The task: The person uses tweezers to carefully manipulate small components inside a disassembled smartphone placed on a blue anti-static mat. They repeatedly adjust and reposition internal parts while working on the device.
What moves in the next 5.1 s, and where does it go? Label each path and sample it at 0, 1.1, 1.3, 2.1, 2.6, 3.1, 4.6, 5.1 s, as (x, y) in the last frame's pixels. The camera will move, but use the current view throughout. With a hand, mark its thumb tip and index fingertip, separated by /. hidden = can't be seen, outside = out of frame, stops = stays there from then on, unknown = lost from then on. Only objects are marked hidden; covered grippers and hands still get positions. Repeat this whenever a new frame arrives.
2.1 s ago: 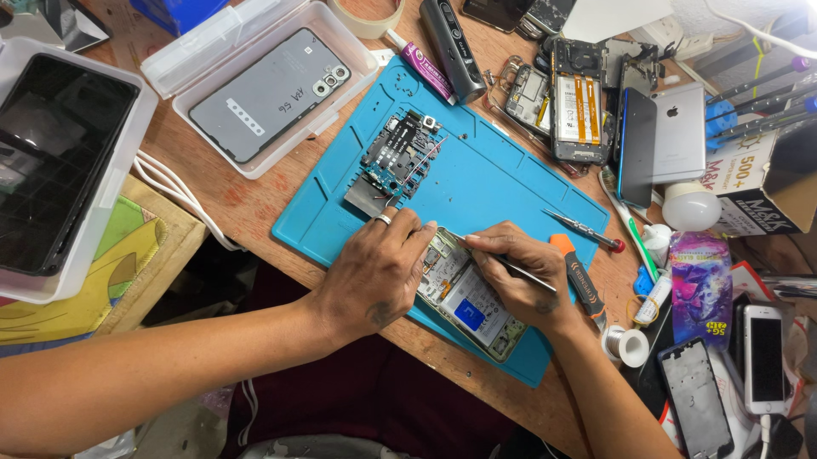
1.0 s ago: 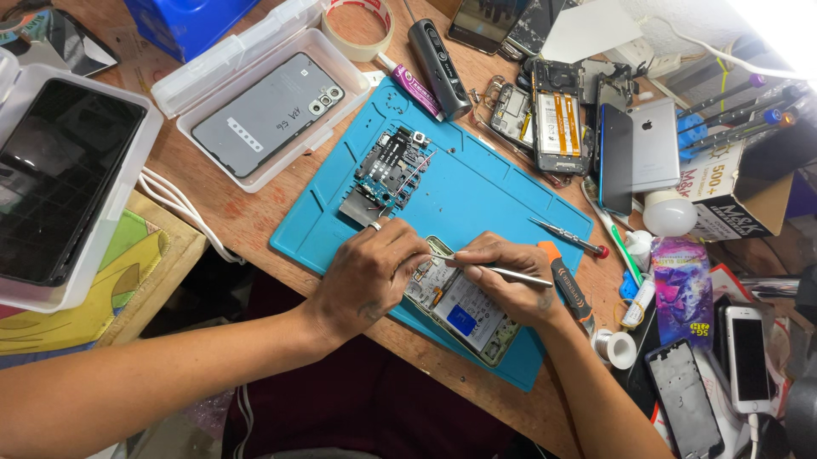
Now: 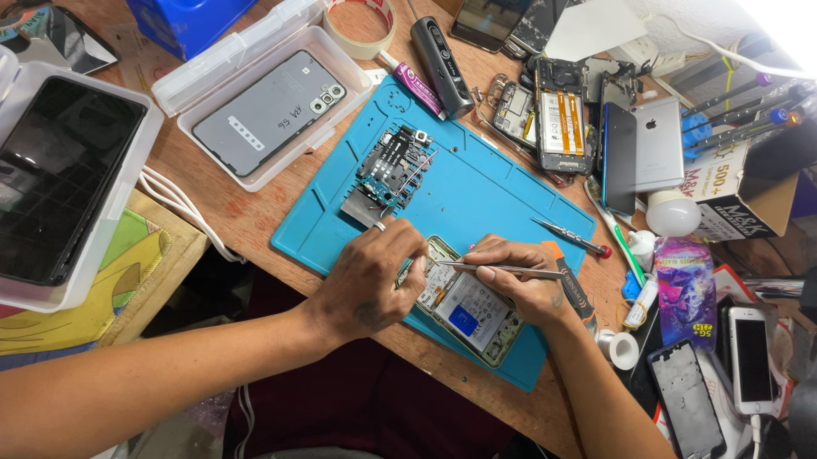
metal tweezers: (500, 269) (501, 268) (502, 267) (503, 265) (498, 275) (501, 265) (510, 252) (511, 260)
left hand: (420, 258)/(415, 262) (412, 248)/(409, 258) (425, 245)/(411, 259) (434, 251)/(415, 261) (445, 275)/(430, 269) (441, 272)/(430, 268) (420, 251)/(431, 229) (414, 255)/(433, 220)
right hand: (481, 273)/(470, 264) (491, 275)/(478, 263) (490, 274)/(479, 262) (490, 272)/(478, 261) (480, 289)/(470, 270) (488, 277)/(472, 261) (498, 250)/(486, 239) (474, 256)/(484, 250)

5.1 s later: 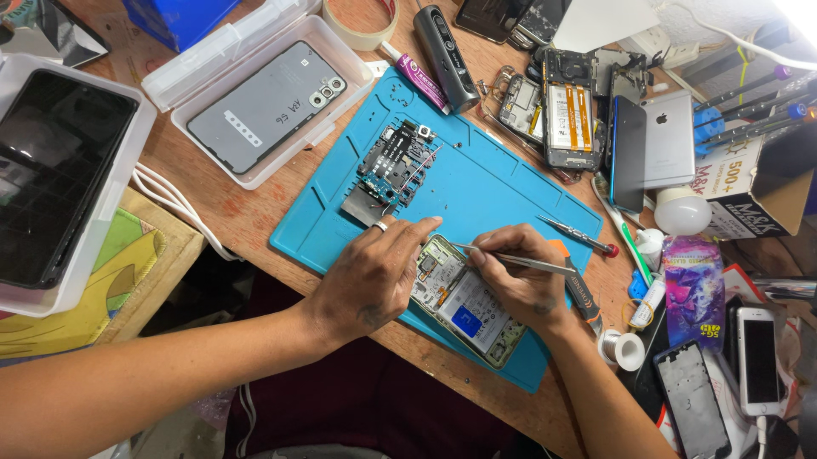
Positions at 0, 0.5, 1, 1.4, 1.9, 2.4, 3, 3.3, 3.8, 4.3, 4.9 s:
metal tweezers: (513, 259) (506, 279) (496, 296) (501, 272) (502, 259) (520, 248) stops
left hand: (415, 254)/(434, 218) (413, 256)/(436, 218) (409, 257)/(434, 219) (408, 256)/(435, 213) (414, 255)/(433, 216) (462, 238)/(436, 235) (449, 233)/(435, 238) (452, 232)/(438, 235) (437, 243)/(433, 234) (437, 251)/(435, 231) (437, 239)/(432, 240)
right hand: (476, 255)/(486, 248) (467, 261)/(483, 263) (464, 273)/(477, 277) (465, 261)/(473, 257) (467, 258)/(471, 254) (487, 238)/(497, 238) stops

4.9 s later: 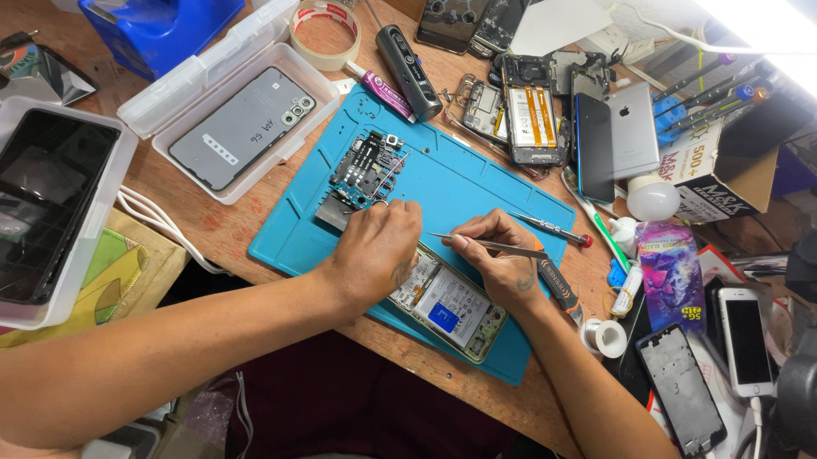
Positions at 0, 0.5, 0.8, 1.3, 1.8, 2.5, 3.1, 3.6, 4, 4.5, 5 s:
metal tweezers: (490, 245) (492, 245) (491, 245) (490, 245) (491, 244) (487, 242) (486, 240) (486, 241) (485, 246) (484, 246) (483, 261)
left hand: (409, 240)/(405, 241) (419, 243)/(426, 233) (411, 245)/(411, 237) (400, 244)/(399, 241) (397, 243)/(390, 248) (370, 261)/(395, 243) (408, 319)/(401, 235) stops
right hand: (459, 239)/(466, 237) (460, 240)/(468, 238) (460, 240)/(468, 238) (460, 239)/(469, 238) (460, 239)/(466, 237) (460, 235)/(464, 234) (460, 239)/(457, 230) (460, 241)/(460, 229) (457, 246)/(459, 237) (456, 246)/(458, 238) (448, 256)/(457, 253)

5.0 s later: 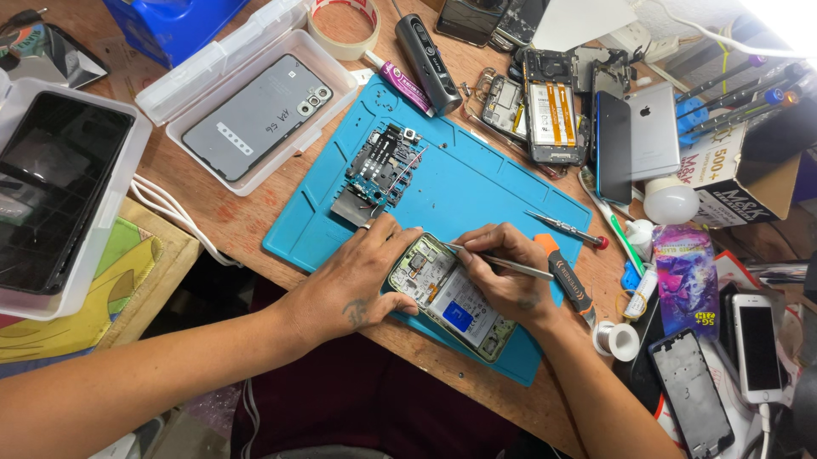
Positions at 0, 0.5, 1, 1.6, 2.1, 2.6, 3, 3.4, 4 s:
metal tweezers: (498, 261) (490, 258) (479, 261) (454, 306) (458, 308) (448, 334) (480, 326) (535, 362) (527, 347)
opened green-framed smartphone with white battery: (452, 298) (453, 299) (450, 300) (448, 299) (447, 298) (455, 290) (456, 300) (465, 295) (488, 264)
left hand: (421, 317)/(418, 231) (419, 317)/(418, 231) (415, 316)/(416, 233) (409, 313)/(414, 236) (412, 313)/(416, 237) (407, 298)/(422, 220) (415, 323)/(430, 237) (447, 343)/(407, 265) (450, 329)/(420, 250)
right hand: (462, 255)/(471, 252) (459, 254)/(463, 251) (446, 261)/(449, 255) (418, 298)/(422, 288) (416, 301)/(420, 291) (413, 315)/(419, 307) (439, 317)/(442, 302) (490, 336)/(497, 314) (496, 330)/(494, 317)

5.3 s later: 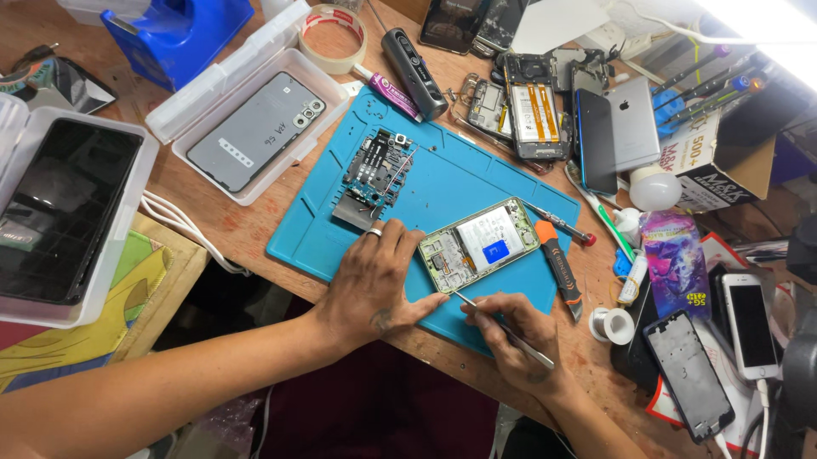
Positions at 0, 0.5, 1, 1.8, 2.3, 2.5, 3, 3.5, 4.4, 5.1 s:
metal tweezers: (503, 329) (496, 333) (494, 333) (487, 334) (502, 318) (503, 330) (494, 334) (490, 335) (489, 333) (495, 327)
right hand: (482, 318)/(479, 305) (473, 318)/(488, 317) (471, 318)/(481, 318) (464, 315)/(473, 317) (474, 308)/(483, 302) (477, 318)/(492, 318) (472, 318)/(486, 322) (467, 317)/(483, 321) (460, 311)/(475, 315) (465, 311)/(475, 308)

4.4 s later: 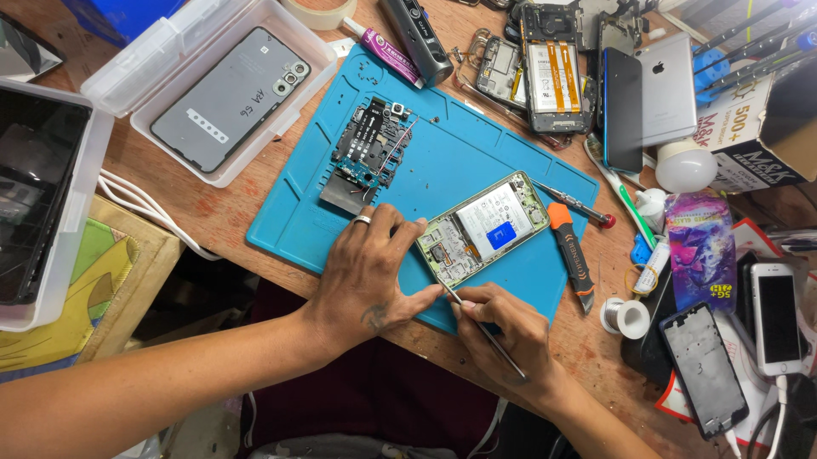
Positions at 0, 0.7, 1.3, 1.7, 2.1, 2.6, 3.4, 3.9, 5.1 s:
metal tweezers: (485, 331) (492, 326) (494, 332) (487, 331) (489, 333) (489, 333) (485, 333) (500, 322) (509, 318)
left hand: (440, 294)/(417, 226) (439, 293)/(417, 224) (443, 296)/(414, 227) (441, 294)/(415, 226) (441, 295)/(415, 229) (442, 295)/(417, 228) (440, 297)/(416, 228) (440, 300)/(418, 225) (442, 279)/(425, 270)
right hand: (455, 307)/(471, 312) (460, 308)/(471, 305) (467, 312)/(485, 320) (461, 309)/(482, 319) (464, 312)/(483, 318) (460, 309)/(481, 319) (461, 311)/(471, 314) (469, 308)/(478, 304) (478, 308)/(489, 305)

